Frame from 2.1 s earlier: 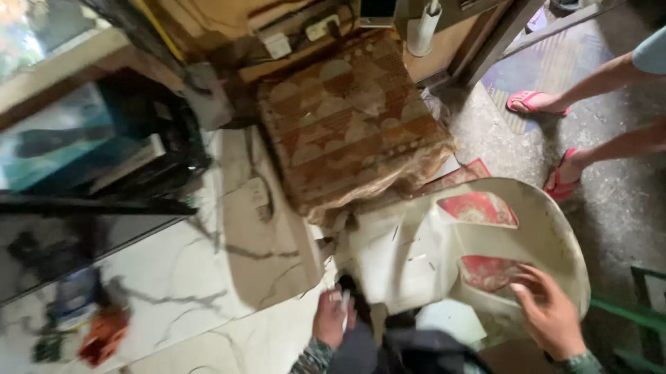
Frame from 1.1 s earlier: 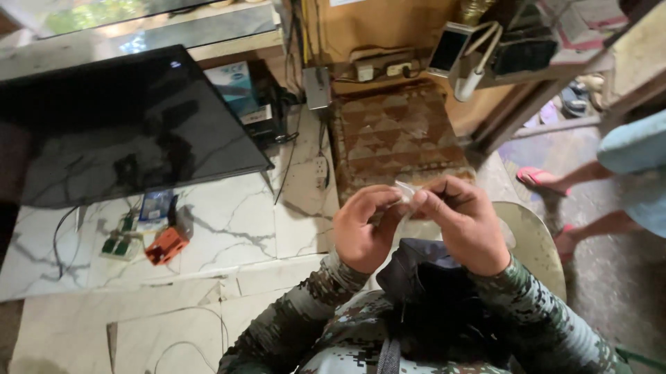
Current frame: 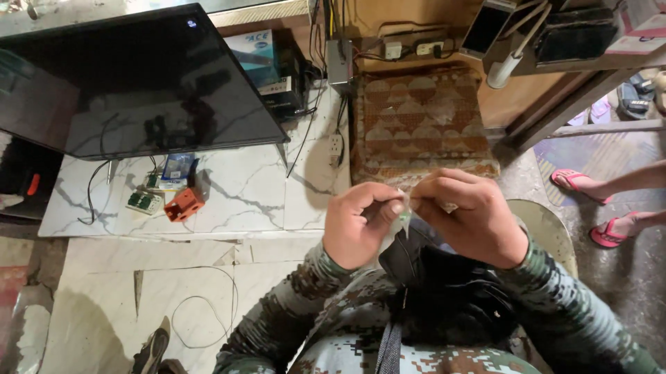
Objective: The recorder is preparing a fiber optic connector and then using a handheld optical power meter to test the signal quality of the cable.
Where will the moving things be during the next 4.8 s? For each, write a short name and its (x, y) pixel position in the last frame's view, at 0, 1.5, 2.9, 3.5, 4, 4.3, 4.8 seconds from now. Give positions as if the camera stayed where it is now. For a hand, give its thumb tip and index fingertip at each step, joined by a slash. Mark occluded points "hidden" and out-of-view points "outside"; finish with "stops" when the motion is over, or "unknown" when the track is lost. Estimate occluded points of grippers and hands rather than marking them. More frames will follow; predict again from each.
small clear plastic bag: (402, 211) (396, 198) (393, 193) (395, 202) (396, 206) (400, 205) (406, 210)
green and white fiber connector: (404, 217) (389, 199) (395, 196) (396, 201) (399, 206) (402, 205) (414, 209)
left hand: (400, 202)/(395, 194) (409, 206)/(403, 186) (398, 199)/(389, 180) (405, 205)/(397, 193) (408, 215)/(399, 194) (403, 211)/(405, 200) (408, 218)/(408, 204)
right hand: (417, 200)/(418, 193) (431, 205)/(428, 197) (431, 206)/(422, 203) (425, 203)/(423, 193) (424, 209)/(425, 200) (430, 211)/(430, 202) (437, 215)/(439, 207)

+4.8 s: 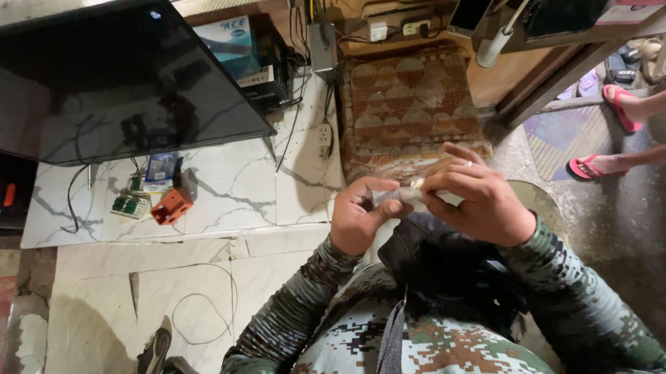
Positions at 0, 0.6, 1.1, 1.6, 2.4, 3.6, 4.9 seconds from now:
small clear plastic bag: (393, 194) (399, 193) (396, 195) (401, 199) (398, 206) (248, 272) (487, 62)
green and white fiber connector: (402, 193) (427, 187) (412, 191) (419, 194) (490, 197) hidden hidden
left hand: (395, 202)/(395, 188) (392, 200)/(390, 187) (397, 201)/(388, 193) (390, 199)/(394, 184) (380, 205)/(383, 190) (243, 271)/(240, 269) (456, 66)/(465, 54)
right hand: (425, 198)/(426, 190) (447, 188)/(446, 177) (433, 198)/(431, 183) (440, 197)/(434, 183) (517, 192)/(516, 181) outside unknown

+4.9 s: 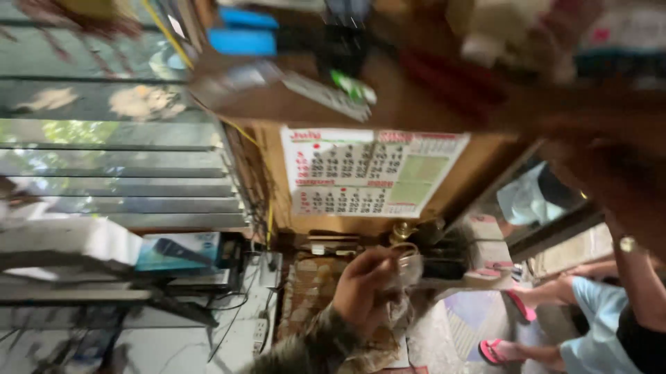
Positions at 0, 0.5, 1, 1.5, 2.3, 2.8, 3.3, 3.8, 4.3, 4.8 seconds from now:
small clear plastic bag: (408, 267) (335, 265) (321, 254) (318, 260) (332, 276) (333, 280) (342, 290) (337, 290) (344, 293) (339, 300)
green and white fiber connector: hidden hidden (412, 228) (377, 245) (381, 267) (381, 268) (379, 279) (383, 284) (391, 283) (394, 293)
green and white fiber connector: (352, 86) (374, 142) (396, 226) (367, 239) (366, 259) (363, 258) (364, 268) (365, 273) (374, 274) (375, 284)
left hand: (391, 266)/(397, 260) (319, 275)/(322, 265) (324, 270)/(313, 243) (322, 274)/(313, 248) (327, 287)/(322, 263) (322, 276)/(325, 269) (331, 280)/(338, 270) (327, 280)/(337, 275) (334, 295)/(336, 280) (329, 292)/(336, 285)

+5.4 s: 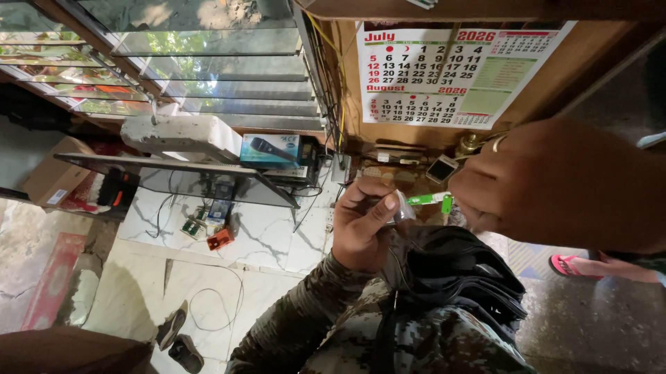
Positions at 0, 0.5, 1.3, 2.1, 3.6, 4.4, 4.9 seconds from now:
small clear plastic bag: (402, 208) (403, 200) (417, 220) (488, 273) hidden hidden hidden
green and white fiber connector: (446, 205) (450, 205) (485, 214) (547, 285) hidden hidden hidden
green and white fiber connector: (427, 198) (430, 197) (434, 206) (496, 264) (442, 278) hidden hidden
left hand: (392, 198)/(389, 196) (391, 201)/(392, 181) (421, 212)/(422, 201) (472, 272)/(477, 265) (414, 294)/(404, 279) (417, 297)/(402, 281) (412, 270)/(407, 256)
right hand: (477, 221)/(482, 192) (478, 207)/(486, 193) (455, 223)/(462, 213) (514, 281)/(515, 270) (464, 291)/(473, 284) (438, 291)/(437, 279) (469, 271)/(457, 267)

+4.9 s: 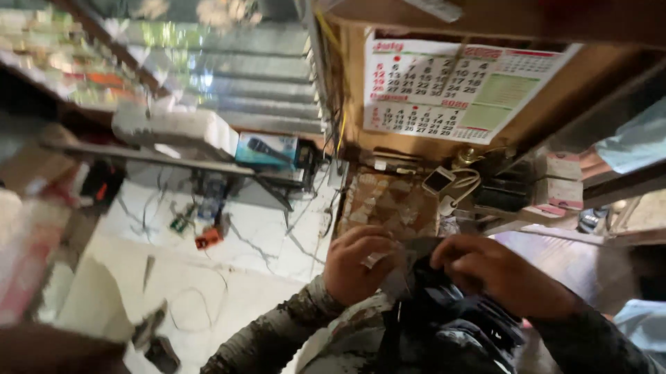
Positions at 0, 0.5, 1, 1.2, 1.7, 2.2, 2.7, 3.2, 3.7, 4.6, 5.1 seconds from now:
green and white fiber connector: hidden hidden (366, 241) (357, 238) (347, 228) (325, 263) (325, 283) (330, 288) (330, 287) (268, 313) (303, 241)
thin black fiber optic cable: (307, 202) (307, 202) (307, 202) (307, 202) (307, 202) (307, 202) (307, 202) (294, 172) (316, 195) (266, 239) (114, 257)
left hand: (401, 266)/(396, 253) (415, 259)/(404, 241) (372, 254)/(368, 245) (361, 249)/(358, 239) (350, 239)/(346, 230) (327, 270)/(323, 269) (327, 292)/(324, 289) (331, 295)/(329, 294) (330, 295)/(326, 292) (271, 316)/(273, 311) (289, 248)/(286, 238)
right hand: (457, 267)/(446, 262) (402, 238)/(389, 233) (375, 236)/(358, 232) (367, 235)/(350, 226) (346, 227)/(343, 224) (333, 172)/(335, 166) (328, 162)/(335, 151) (325, 163)/(336, 153) (338, 175)/(342, 173) (273, 259)/(266, 260) (265, 189)/(252, 183)

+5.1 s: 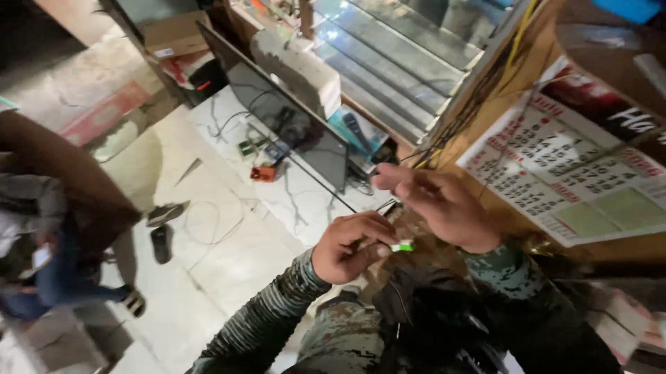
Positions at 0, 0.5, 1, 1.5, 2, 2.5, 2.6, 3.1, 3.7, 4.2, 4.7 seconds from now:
green and white fiber connector: (402, 247) (449, 295) (403, 224) (409, 222) (411, 219) (400, 212) (398, 214) (409, 228) (416, 226) (388, 215) (391, 216)
thin black fiber optic cable: (362, 197) (388, 199) (450, 192) (433, 197) (429, 202) (447, 210) (455, 197) (423, 192) (443, 185) (469, 187) (474, 196)
left hand: (384, 244)/(391, 236) (428, 294)/(437, 289) (386, 241)/(390, 230) (405, 244)/(404, 228) (401, 235)/(400, 219) (386, 222)/(375, 216) (383, 221)/(374, 213) (397, 231)/(393, 220) (408, 233)/(405, 218) (385, 220)/(379, 208) (386, 222)/(379, 211)
right hand: (403, 187)/(383, 169) (373, 193)/(363, 176) (434, 223)/(422, 209) (425, 224)/(426, 206) (422, 227)/(422, 213) (433, 234)/(429, 222) (448, 223)/(444, 206) (421, 227)/(419, 209) (437, 219)/(435, 208) (462, 220)/(452, 195) (486, 219)/(472, 189)

